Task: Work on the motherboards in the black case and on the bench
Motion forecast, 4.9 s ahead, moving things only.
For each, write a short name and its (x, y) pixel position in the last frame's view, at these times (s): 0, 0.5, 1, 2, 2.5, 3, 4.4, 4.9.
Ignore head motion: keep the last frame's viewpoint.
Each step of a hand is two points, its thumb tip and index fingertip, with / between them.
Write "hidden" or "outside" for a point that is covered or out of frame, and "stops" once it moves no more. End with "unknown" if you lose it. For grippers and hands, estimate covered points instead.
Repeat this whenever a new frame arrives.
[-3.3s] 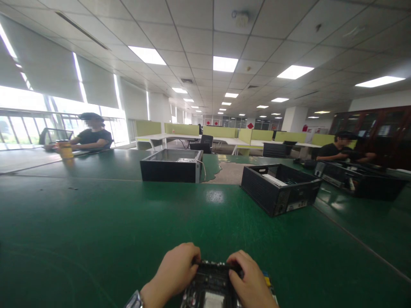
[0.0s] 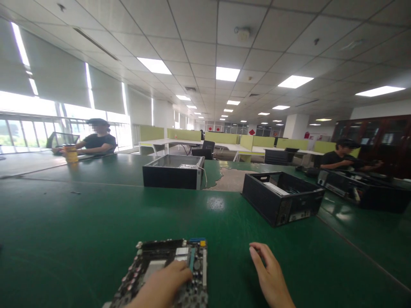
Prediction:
loose black motherboard: (167, 275) (84, 248) (77, 250) (86, 249) stops
black computer case with teal fan: (283, 196) (283, 196) (281, 196) (299, 228) (285, 265) (242, 283) stops
left hand: outside/(193, 285) (73, 273)/(104, 249) (96, 262)/(109, 257) (285, 215)/(285, 216) (260, 280)/(249, 295) (235, 271)/(236, 262) (226, 279)/(228, 267) (225, 283)/(229, 269)
right hand: (253, 249)/(250, 248) (281, 208)/(289, 203) (275, 195)/(283, 190) (280, 230)/(287, 234) (267, 216)/(274, 227) (254, 266)/(247, 255) unknown

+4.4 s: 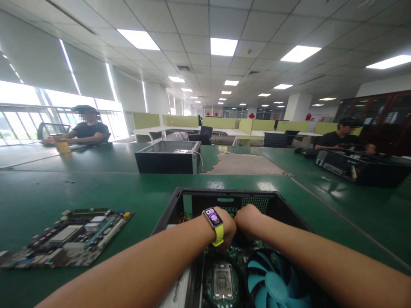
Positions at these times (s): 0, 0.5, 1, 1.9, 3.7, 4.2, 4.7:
black computer case with teal fan: (234, 258) (234, 258) (234, 258) (234, 258) hidden (261, 194) (262, 169)
left hand: (218, 256)/(221, 244) (216, 259)/(222, 246) (220, 260)/(223, 247) (221, 264)/(223, 247) unknown

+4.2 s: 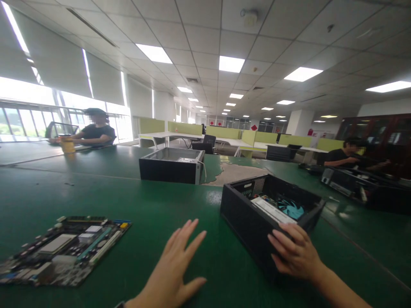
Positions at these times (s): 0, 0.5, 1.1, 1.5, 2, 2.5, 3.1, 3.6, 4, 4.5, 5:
loose black motherboard: (67, 246) (65, 246) (178, 292) outside outside outside stops
black computer case with teal fan: (271, 216) (269, 186) (271, 193) stops
left hand: (199, 274)/(204, 233) (102, 249)/(96, 236) outside/(208, 268) (211, 286)/(214, 254) (190, 280)/(196, 269) (179, 297)/(187, 297) (176, 302)/(184, 298) stops
right hand: (274, 252)/(265, 239) (265, 210)/(264, 195) (221, 262)/(220, 244) (229, 269)/(229, 250) (231, 297)/(221, 285) (228, 301)/(224, 302) (228, 300)/(224, 302) (228, 299)/(223, 302) (227, 302)/(221, 298) stops

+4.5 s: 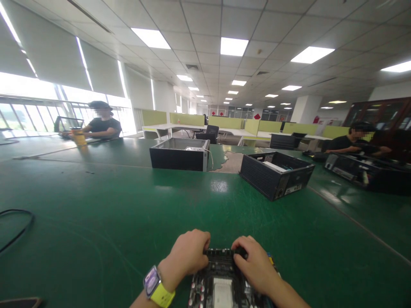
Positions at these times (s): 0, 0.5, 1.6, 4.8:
loose black motherboard: (229, 285) (229, 285) (229, 285) (149, 226)
left hand: (200, 258)/(204, 253) (200, 257)/(203, 253) (200, 256)/(204, 253) (156, 254)/(171, 241)
right hand: (239, 257)/(234, 255) (239, 256)/(234, 255) (241, 257)/(235, 255) (270, 188)/(275, 177)

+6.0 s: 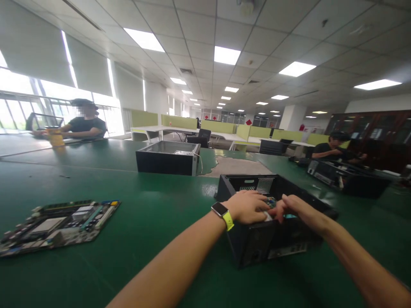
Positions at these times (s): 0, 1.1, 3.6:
black computer case with teal fan: (273, 216) (224, 262) (224, 262)
left hand: (265, 214)/(266, 211) (216, 254)/(216, 247) (207, 260)/(210, 250)
right hand: (281, 195)/(279, 223) (225, 246)/(230, 238) (235, 240)/(231, 230)

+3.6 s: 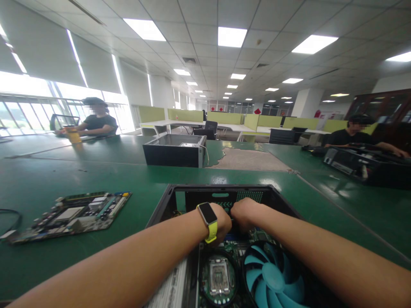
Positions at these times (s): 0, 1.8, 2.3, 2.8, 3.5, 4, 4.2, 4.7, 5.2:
loose black motherboard: (77, 215) (77, 215) (79, 213) (81, 212) (176, 240) (214, 270) (216, 272) stops
black computer case with teal fan: (231, 254) (255, 213) (251, 193) (264, 161) stops
left hand: (214, 251)/(216, 241) (231, 250)/(235, 227) unknown

